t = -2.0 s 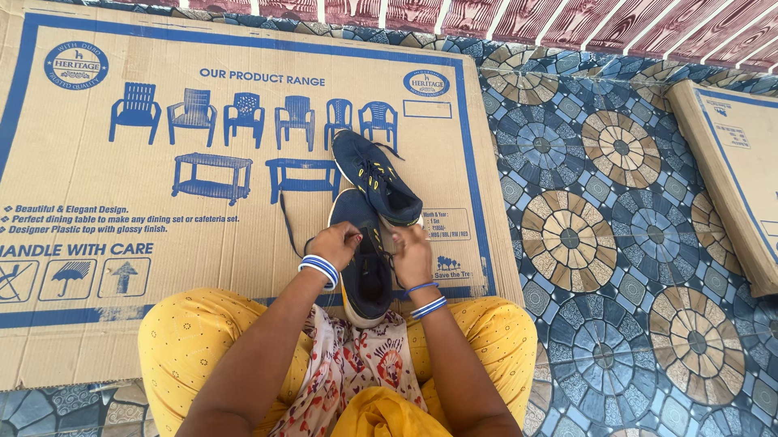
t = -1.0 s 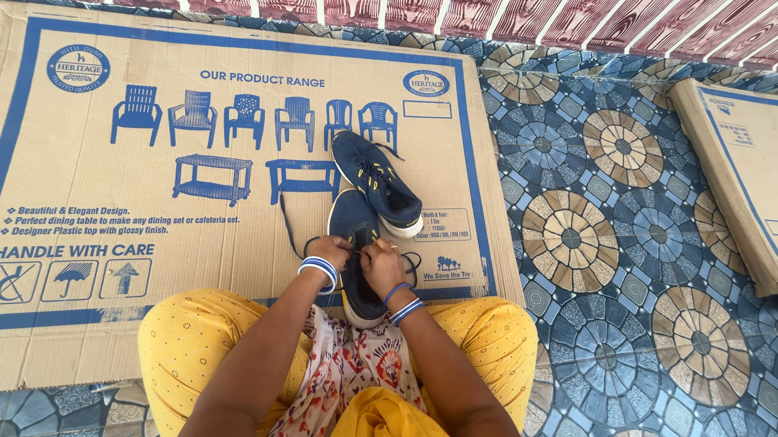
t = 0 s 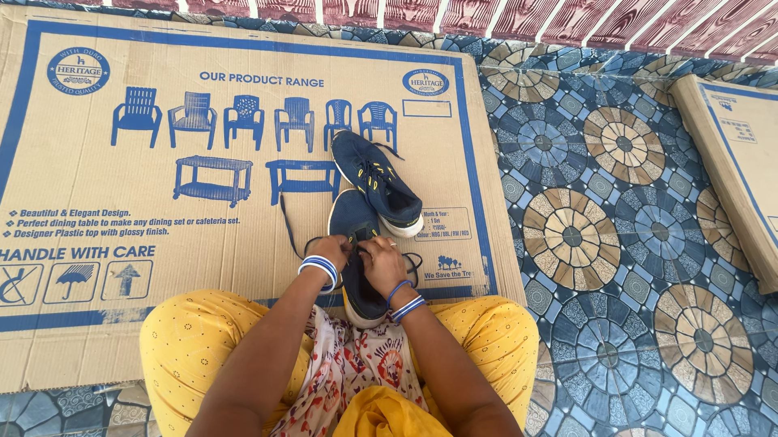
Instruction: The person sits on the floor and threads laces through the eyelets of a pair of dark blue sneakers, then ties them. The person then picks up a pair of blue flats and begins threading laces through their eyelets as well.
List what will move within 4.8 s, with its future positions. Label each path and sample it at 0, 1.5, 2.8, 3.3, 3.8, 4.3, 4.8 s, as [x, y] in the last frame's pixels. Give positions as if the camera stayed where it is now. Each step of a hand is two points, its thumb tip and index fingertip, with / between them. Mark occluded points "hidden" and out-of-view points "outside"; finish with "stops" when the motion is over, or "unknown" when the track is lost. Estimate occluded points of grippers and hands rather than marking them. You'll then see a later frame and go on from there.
dark blue shoelace: [356, 246] [356, 246] [319, 231] [336, 247] [317, 241] [310, 241] [297, 236]
left hand: [346, 253]/[348, 248] [354, 256]/[353, 251] [280, 202]/[280, 202] [346, 247]/[347, 236] [335, 245]/[335, 238] [269, 211]/[252, 200] [338, 249]/[347, 240]
right hand: [363, 253]/[359, 244] [368, 254]/[361, 241] [371, 257]/[363, 247] [394, 256]/[389, 231] [377, 263]/[387, 261] stops

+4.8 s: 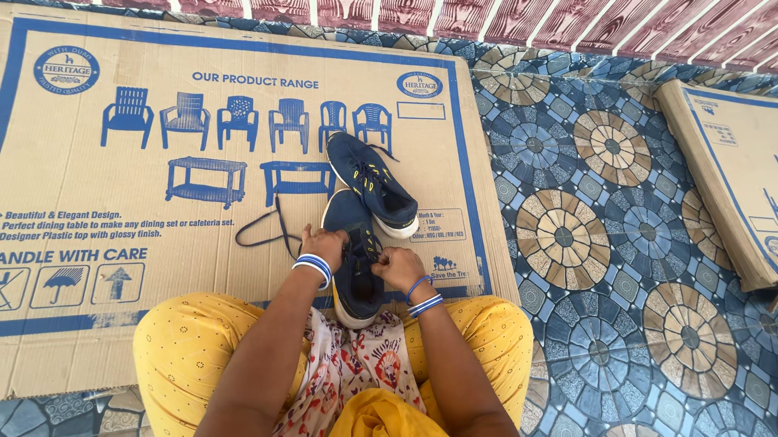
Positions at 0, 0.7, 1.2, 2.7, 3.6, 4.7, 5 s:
dark blue shoelace: [292, 238] [303, 239] [331, 236] [299, 238] [300, 239] [268, 243] [272, 252]
left hand: [333, 250]/[342, 241] [289, 219]/[293, 215] [330, 227]/[339, 223] [345, 264]/[334, 260] [331, 240]/[331, 248] [36, 222]/[46, 211] [45, 218]/[54, 205]
right hand: [374, 269]/[382, 267] [371, 271]/[380, 271] [337, 254]/[343, 242] [362, 259]/[369, 257] stops

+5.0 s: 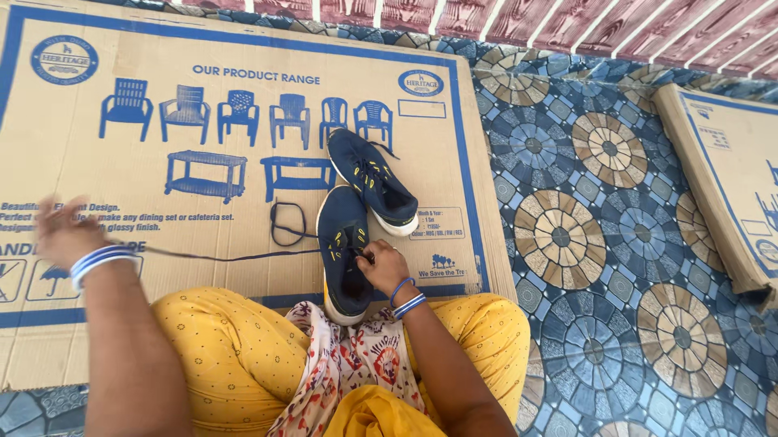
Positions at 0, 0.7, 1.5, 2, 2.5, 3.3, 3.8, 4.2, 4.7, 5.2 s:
dark blue shoelace: [274, 249] [322, 238] [305, 242] stops
left hand: [47, 212]/[56, 198] [348, 238]/[356, 233] [353, 243]/[350, 243] [349, 243]/[347, 240] [348, 242]/[345, 237] [353, 249]/[354, 246] [361, 256]/[358, 252] stops
right hand: [359, 259]/[367, 257] [366, 241]/[361, 232] [367, 253]/[361, 245] [355, 265]/[358, 256] [350, 265]/[354, 249] [365, 251]/[367, 250] [367, 250]/[365, 249] [368, 249]/[366, 249] stops

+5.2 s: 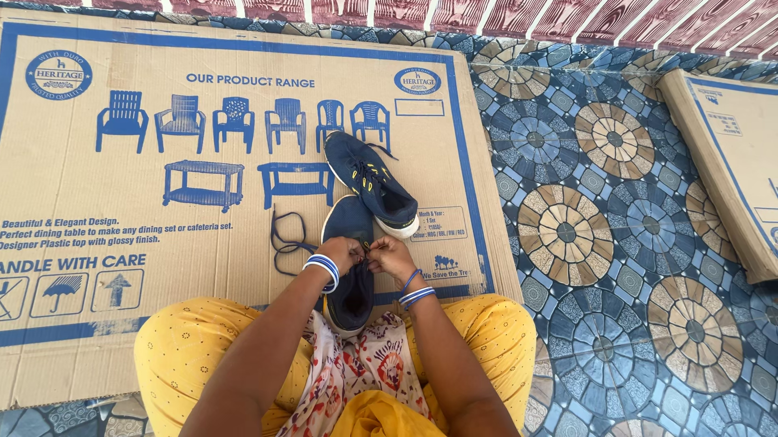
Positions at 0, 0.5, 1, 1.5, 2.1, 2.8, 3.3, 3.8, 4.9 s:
dark blue shoelace: [305, 245] [305, 245] [305, 245] [305, 245] [304, 246] [368, 252] [371, 259] [388, 245] [378, 248]
left hand: [358, 258]/[361, 255] [355, 261]/[356, 256] [357, 263]/[358, 258] [354, 261]/[359, 256] [356, 261]/[358, 257] [350, 273]/[354, 251] stops
right hand: [370, 252]/[371, 248] [368, 258]/[366, 254] [371, 264]/[369, 255] [369, 261]/[370, 255] [369, 259]/[370, 256] [417, 231]/[416, 233] [422, 229]/[418, 224] [464, 225]/[465, 220] [394, 241]/[394, 238]

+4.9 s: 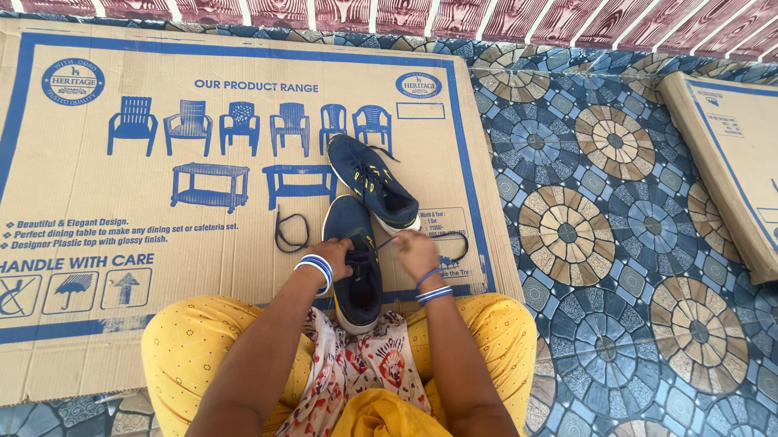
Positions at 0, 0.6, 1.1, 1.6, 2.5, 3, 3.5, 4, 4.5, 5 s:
dark blue shoelace: [379, 248] [378, 248] [379, 247] [363, 250] [364, 249] [366, 249] [377, 245] [356, 256] [359, 246] [362, 242]
left hand: [351, 272]/[350, 247] [354, 273]/[352, 245] [362, 281]/[343, 243] [337, 265]/[337, 253] [324, 256]/[323, 248] [322, 256]/[322, 249] [332, 253]/[327, 245] [368, 231]/[375, 256] [311, 194]/[317, 186] [350, 221]/[356, 209]
right hand: [395, 241]/[395, 238] [408, 237]/[410, 236] [408, 235]/[411, 233] [378, 256]/[373, 245] [397, 240]/[399, 240] [403, 241]/[405, 241] [454, 226]/[454, 221] [383, 262]/[365, 258] [398, 248]/[393, 249] [388, 235]/[391, 226]

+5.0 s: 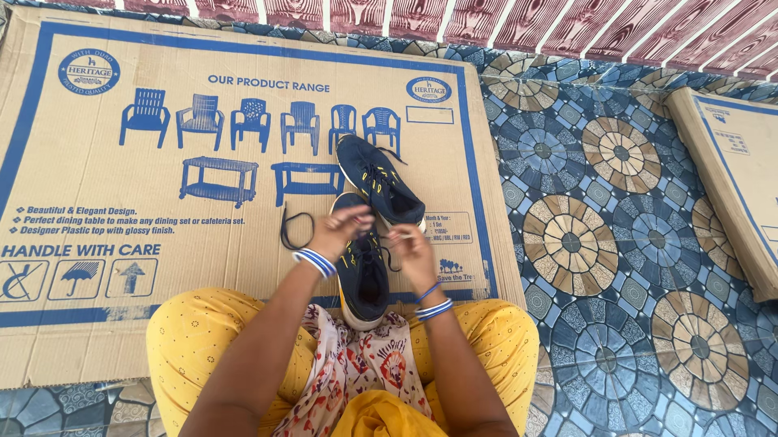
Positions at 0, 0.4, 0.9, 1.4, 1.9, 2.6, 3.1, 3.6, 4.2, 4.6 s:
dark blue shoelace: [368, 243] [371, 241] [391, 254] [368, 246] [362, 245] [358, 249] stops
left hand: [357, 221]/[364, 210] [374, 240]/[386, 224] [367, 245]/[360, 244] [358, 248]/[346, 250] [358, 245]/[353, 243] [349, 253]/[348, 251] stops
right hand: [394, 237]/[398, 228] [378, 245]/[384, 228] [485, 225]/[493, 221] [383, 240]/[380, 232] [375, 250]/[373, 232] [368, 251]/[363, 247] stops

